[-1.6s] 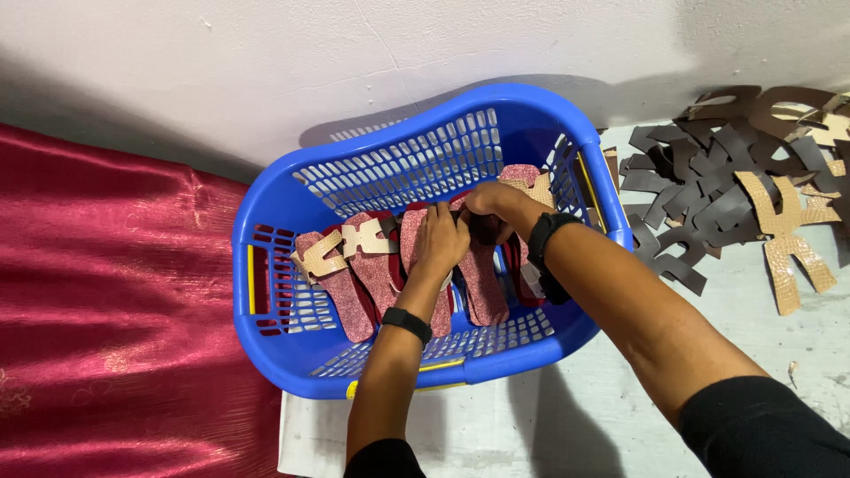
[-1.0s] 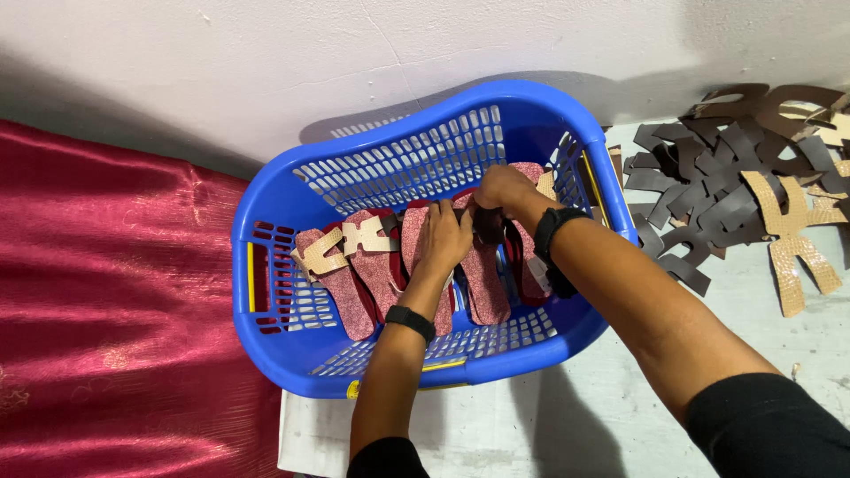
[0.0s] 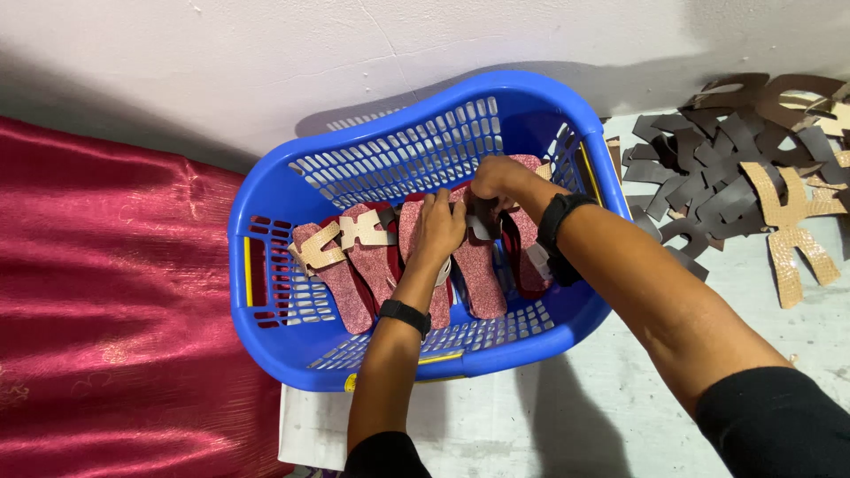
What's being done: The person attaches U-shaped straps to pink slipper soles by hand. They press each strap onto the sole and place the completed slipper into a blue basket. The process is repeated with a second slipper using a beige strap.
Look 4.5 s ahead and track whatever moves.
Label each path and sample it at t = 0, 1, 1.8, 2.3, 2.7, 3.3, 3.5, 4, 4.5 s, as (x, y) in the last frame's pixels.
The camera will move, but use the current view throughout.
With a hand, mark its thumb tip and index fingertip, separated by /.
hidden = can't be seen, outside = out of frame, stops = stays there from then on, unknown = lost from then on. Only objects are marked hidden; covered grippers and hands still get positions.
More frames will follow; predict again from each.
pink slipper with dark brown strap: (475, 255) (472, 256) (469, 257) (469, 257) (470, 256) (471, 258) (471, 257) (470, 257) (507, 242)
right hand: (482, 185)/(494, 200) (472, 193)/(480, 203) (465, 195)/(470, 208) (467, 192)/(473, 203) (468, 194)/(474, 203) (468, 195)/(482, 205) (470, 205)/(482, 204) (475, 182)/(486, 189) (470, 160)/(477, 163)

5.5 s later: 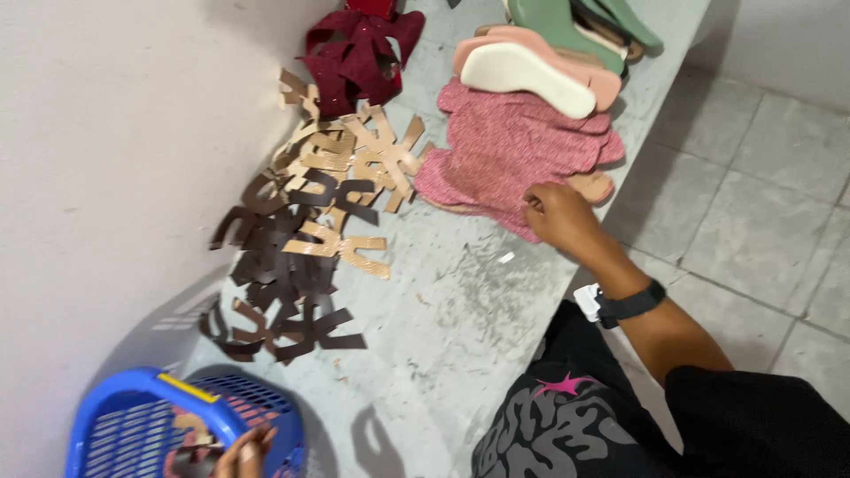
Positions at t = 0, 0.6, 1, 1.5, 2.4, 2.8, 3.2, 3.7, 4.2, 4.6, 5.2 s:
pink speckled slipper sole: (475, 190) (480, 174) (490, 171) (434, 269) (392, 340) (401, 326) (417, 301) (472, 266) (515, 278) (517, 270) (518, 269)
beige H-shaped strap: (389, 149) (389, 149) (389, 149) (389, 149) (407, 132) (408, 124) (387, 100) (458, 169) (499, 224) (511, 218) (512, 217)
right hand: (526, 211)/(528, 202) (516, 191)/(522, 148) (513, 196)/(518, 150) (457, 180)/(450, 171) (401, 130)/(417, 114) (401, 135)/(420, 115) (382, 105)/(383, 104) (454, 158)/(450, 165) (501, 226)/(477, 198) (512, 218)/(492, 185) (510, 222)/(496, 199)

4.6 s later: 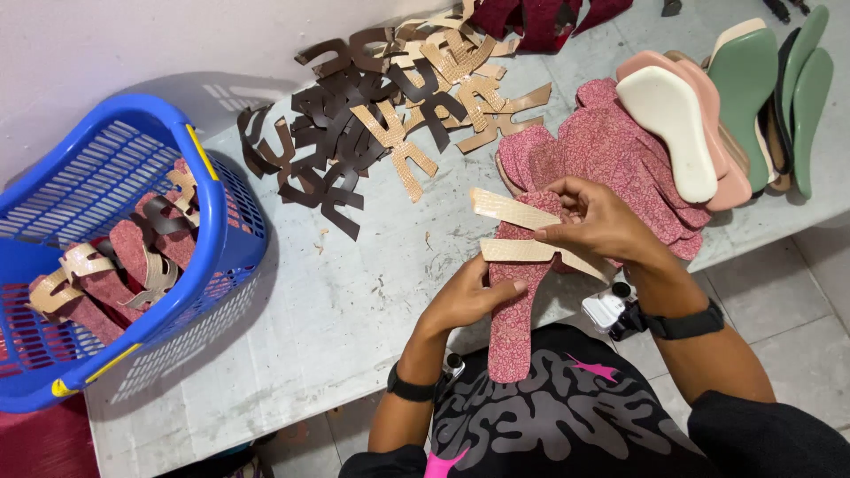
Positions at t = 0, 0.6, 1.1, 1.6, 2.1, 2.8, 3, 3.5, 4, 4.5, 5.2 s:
pink speckled slipper sole: (514, 284) (516, 284) (517, 277) (518, 273) (513, 254) (526, 229) (528, 232) (524, 235) (521, 212) (476, 237) (432, 264)
beige H-shaped strap: (539, 238) (541, 238) (540, 235) (546, 225) (560, 193) (533, 184) (531, 184) (518, 188) (522, 164) (476, 193) (429, 222)
left hand: (521, 285)/(525, 253) (500, 237)/(482, 200) (494, 232)/(479, 203) (510, 267)/(498, 230) (492, 244)/(489, 229) (502, 226)/(500, 211) (503, 226)/(503, 213) (498, 220)/(499, 210) (482, 235)/(478, 254) (440, 217)/(422, 208) (402, 248)/(390, 230)
right hand: (540, 238)/(542, 198) (535, 240)/(537, 213) (530, 237)/(526, 195) (539, 234)/(550, 175) (581, 181)/(570, 160) (555, 194)/(562, 186) (552, 193)/(559, 188) (538, 197)/(538, 182) (529, 175)/(531, 150) (477, 205)/(476, 183) (433, 232)/(432, 217)

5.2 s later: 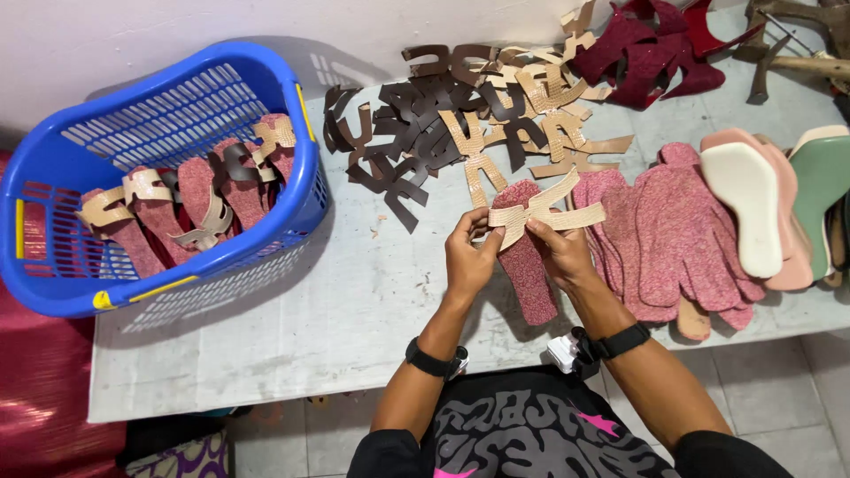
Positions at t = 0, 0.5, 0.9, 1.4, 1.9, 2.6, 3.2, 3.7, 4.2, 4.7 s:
pink speckled slipper sole: (523, 252) (499, 271) (505, 273) (483, 260) (473, 256) (470, 256) (484, 285) (476, 286) (471, 291) (463, 296)
beige H-shaped strap: (530, 212) (508, 233) (511, 238) (485, 232) (483, 240) (473, 248) (496, 264) (497, 266) (493, 274) (491, 281)
left hand: (501, 229)/(491, 211) (477, 241)/(476, 224) (479, 246)/(479, 229) (460, 239)/(456, 224) (455, 242)/(455, 230) (459, 236)/(460, 226) (483, 254)/(488, 243) (480, 250)/(483, 235) (478, 259)/(477, 247) (479, 262)/(471, 254)
right hand: (532, 223)/(530, 209) (509, 243)/(506, 232) (512, 249)/(509, 236) (541, 229)/(554, 217) (496, 225)/(510, 193) (487, 230)/(486, 219) (504, 244)/(498, 242) (499, 253)/(496, 246) (493, 261)/(487, 247) (494, 273)/(490, 262)

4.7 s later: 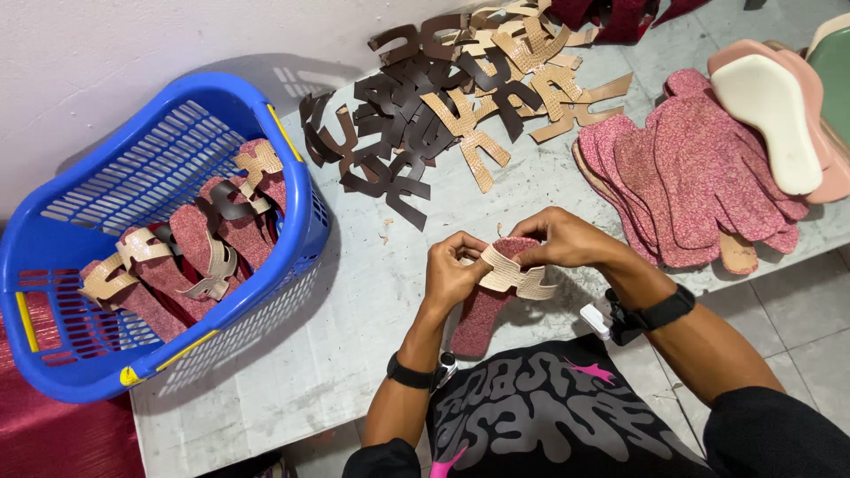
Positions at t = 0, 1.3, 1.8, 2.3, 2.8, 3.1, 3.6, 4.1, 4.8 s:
pink speckled slipper sole: (489, 295) (477, 288) (485, 270) (479, 271) (478, 272) (483, 271) (487, 284) (489, 287) (486, 291)
left hand: (497, 256)/(486, 249) (470, 263)/(475, 245) (485, 265)/(478, 231) (481, 260)/(480, 242) (485, 261)/(485, 253) (486, 262)/(487, 253) (491, 267)/(493, 256) (494, 272)/(497, 260) (493, 271)/(493, 267)
right hand: (516, 265)/(508, 254) (516, 264)/(513, 261) (525, 250)/(518, 245) (520, 250)/(515, 246) (520, 248)/(514, 246) (521, 249)/(514, 244) (523, 252)/(516, 246) (523, 255)/(515, 250) (522, 267)/(518, 266)

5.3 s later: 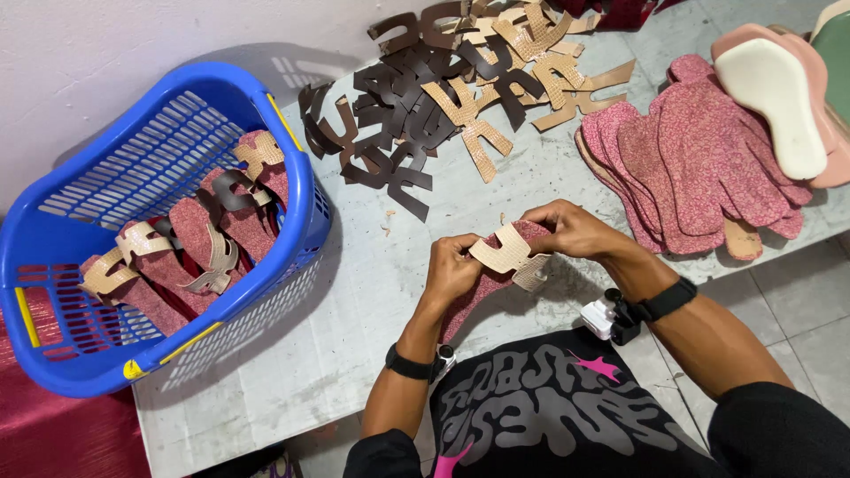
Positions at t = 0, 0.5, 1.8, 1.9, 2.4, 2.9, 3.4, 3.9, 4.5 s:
pink speckled slipper sole: (487, 275) (488, 274) (501, 293) (497, 296) (483, 277) (512, 260) (522, 260) (524, 269) (529, 278)
beige H-shaped strap: (511, 256) (512, 254) (510, 268) (504, 271) (473, 242) (479, 232) (490, 240) (492, 248) (497, 260)
left hand: (489, 250)/(493, 245) (490, 250)/(494, 245) (492, 229)/(502, 241) (492, 241)/(497, 253) (450, 227)/(459, 235) (457, 221)/(471, 217) (465, 231)/(480, 229) (468, 241)/(482, 239) (473, 254)/(487, 249)
right hand: (525, 252)/(511, 242) (525, 248)/(512, 239) (510, 249)/(509, 220) (506, 256)/(509, 221) (522, 202)/(526, 194) (507, 234)/(503, 197) (514, 228)/(507, 215) (515, 232)/(507, 225) (516, 255)/(508, 255)

